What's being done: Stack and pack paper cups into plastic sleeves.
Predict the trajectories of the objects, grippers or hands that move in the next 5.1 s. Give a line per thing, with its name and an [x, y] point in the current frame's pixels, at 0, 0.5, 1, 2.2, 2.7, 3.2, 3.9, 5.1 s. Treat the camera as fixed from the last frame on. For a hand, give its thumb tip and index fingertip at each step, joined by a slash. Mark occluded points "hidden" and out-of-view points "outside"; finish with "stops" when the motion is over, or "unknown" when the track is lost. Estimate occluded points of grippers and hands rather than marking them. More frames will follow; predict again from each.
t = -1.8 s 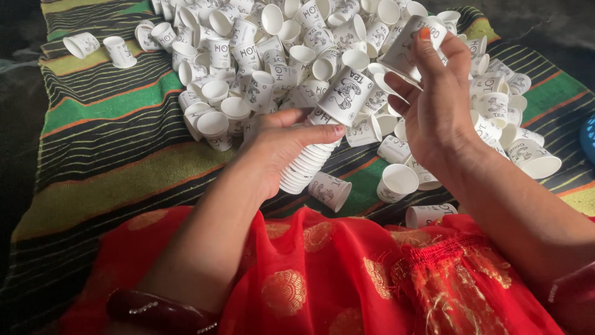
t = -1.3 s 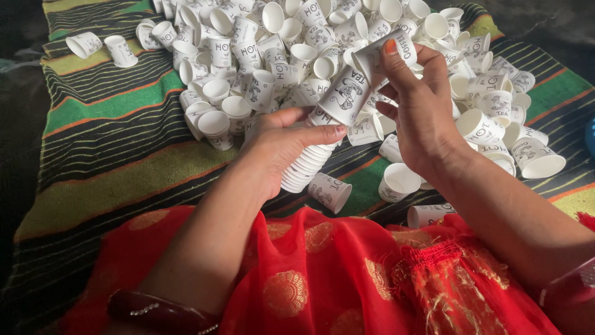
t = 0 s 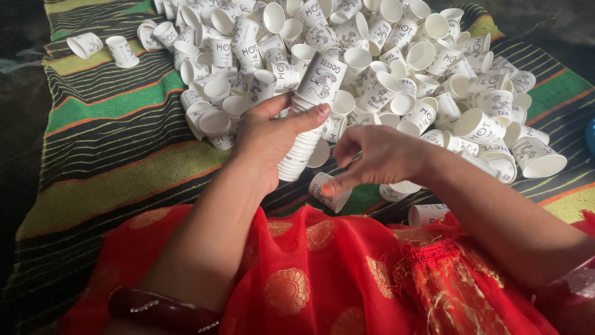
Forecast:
stack of nested paper cups: [305, 126] [309, 128] [306, 127] [310, 142] [302, 127] [303, 128] [305, 129] [312, 136]
white printed paper cup: [321, 79] [325, 83] [322, 81] [326, 105] hidden hidden hidden hidden
white printed paper cup: [329, 191] [318, 193] [341, 155] [357, 74] [320, 82] [322, 84] [323, 85] [336, 97]
white printed paper cup: [317, 152] [317, 152] [317, 152] [317, 152] [317, 152] [323, 152] [354, 115] [377, 66]
left hand: [326, 111]/[315, 100] [330, 114]/[317, 103] [327, 112]/[312, 103] [332, 129]/[324, 114] [324, 118]/[306, 104] [324, 118]/[309, 107] [325, 118]/[309, 107] [334, 132]/[323, 117]
right hand: [326, 178]/[340, 148] [318, 211]/[331, 168] [334, 170]/[345, 135] [354, 78]/[367, 59] [348, 97]/[346, 90] [321, 175]/[329, 152] [339, 106]/[353, 120] [383, 60]/[389, 46]

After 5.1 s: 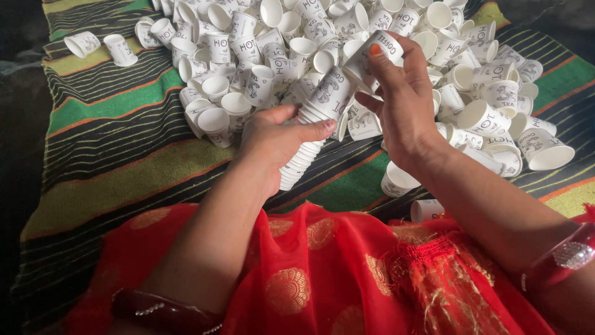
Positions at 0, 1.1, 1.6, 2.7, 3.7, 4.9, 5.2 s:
stack of nested paper cups: [310, 133] [316, 143] [318, 139] [319, 140] [315, 142] [321, 139] [322, 144]
white printed paper cup: [372, 60] [346, 97] [344, 96] [345, 100] hidden hidden hidden
white printed paper cup: [400, 180] [400, 180] [406, 178] [392, 71] [348, 91] [343, 90] [342, 100]
white printed paper cup: hidden hidden hidden [379, 185] [379, 185] [396, 66] [383, 60]
left hand: [331, 128]/[320, 113] [335, 140]/[329, 125] [336, 139]/[325, 123] [337, 142]/[326, 126] [335, 138]/[324, 122] [336, 135]/[326, 126] [339, 144]/[325, 126]
right hand: [379, 53]/[386, 39] [344, 106]/[362, 82] [404, 188]/[431, 138] [395, 59]/[408, 60] [355, 94]/[367, 84] [392, 61]/[422, 41] [379, 58]/[396, 37]

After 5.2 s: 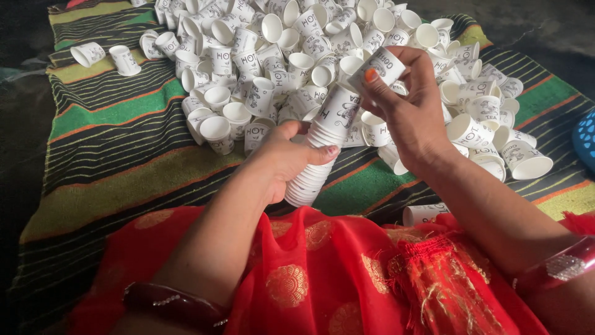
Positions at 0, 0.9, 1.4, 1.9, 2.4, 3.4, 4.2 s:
stack of nested paper cups: [320, 151] [327, 143] [329, 147] [331, 155] [334, 154] [325, 153] [325, 153]
white printed paper cup: [377, 73] [332, 104] [333, 111] [336, 119] [338, 118] [329, 123] [329, 123]
clear plastic sleeve: hidden hidden hidden hidden hidden [266, 22] [325, 45]
left hand: [336, 151]/[322, 134] [329, 169]/[309, 139] [224, 138]/[203, 132] [210, 83]/[193, 81] [167, 109]/[162, 108] [227, 84]/[224, 86] outside
right hand: [373, 72]/[389, 53] [317, 134]/[335, 89] [317, 143]/[332, 98] [320, 144]/[337, 106] [323, 137]/[336, 100] outside [372, 25]/[369, 4]

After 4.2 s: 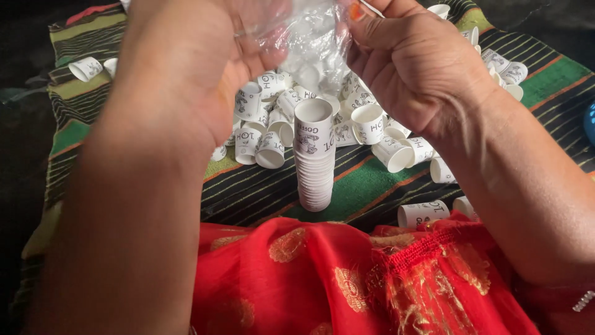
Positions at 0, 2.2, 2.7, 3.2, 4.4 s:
clear plastic sleeve: [305, 42] [255, 52] [251, 66] [276, 73] [315, 75]
right hand: [354, 17]/outside [329, 34]/[332, 34] [319, 80]/[341, 52] [334, 89]/[347, 75] [349, 145]/[352, 106]

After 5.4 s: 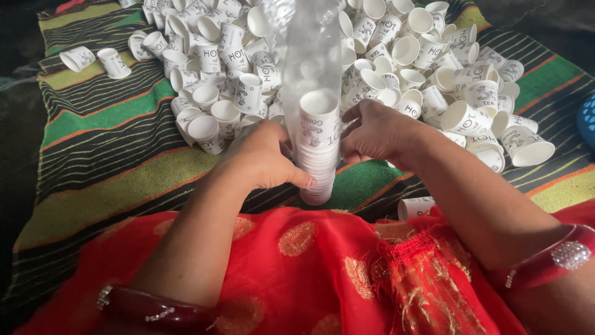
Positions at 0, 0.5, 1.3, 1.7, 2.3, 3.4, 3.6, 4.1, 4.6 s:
stack of nested paper cups: [317, 151] [317, 151] [317, 151] [318, 150] [316, 150] [314, 147] [315, 147] [316, 148] [274, 101]
clear plastic sleeve: [311, 84] [316, 86] [315, 95] [318, 102] [316, 114] [314, 118] [315, 132] [316, 140] [276, 105]
left hand: [306, 186]/[294, 151] [314, 183]/[298, 145] [316, 187]/[293, 140] [314, 186]/[297, 156] [315, 178]/[303, 146] [326, 128]/[314, 99] [318, 147]/[309, 124] [320, 165]/[298, 139] [304, 119]/[298, 128]
right hand: [345, 154]/[348, 122] [339, 161]/[340, 135] [346, 187]/[342, 156] [331, 194]/[327, 168] [327, 189]/[328, 165] [318, 165]/[328, 128] [321, 177]/[341, 158] [318, 193]/[312, 165] [317, 175]/[313, 151]

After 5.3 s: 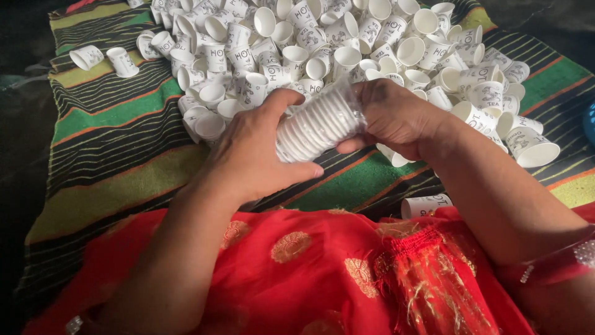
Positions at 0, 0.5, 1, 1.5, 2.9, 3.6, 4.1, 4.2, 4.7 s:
stack of nested paper cups: [302, 138] [289, 143] [295, 147] [302, 152] [304, 159] [291, 124] [290, 141] [293, 141] [301, 146]
clear plastic sleeve: [311, 130] [296, 134] [302, 138] [309, 141] [314, 150] [303, 123] [300, 142] [301, 141] [306, 147]
left hand: [315, 171]/[297, 98] [307, 165]/[287, 120] [312, 171]/[295, 124] [339, 152]/[315, 91] [302, 191]/[286, 151] [237, 102]/[237, 106] [247, 112]/[244, 119] [249, 112]/[247, 124] [260, 114]/[259, 125]
right hand: [332, 129]/[320, 113] [325, 116]/[330, 110] [336, 108]/[333, 112] [332, 107]/[335, 99] [350, 125]/[344, 110] [384, 85]/[371, 95] [353, 140]/[354, 122] [355, 140]/[357, 125] [353, 153]/[353, 143]

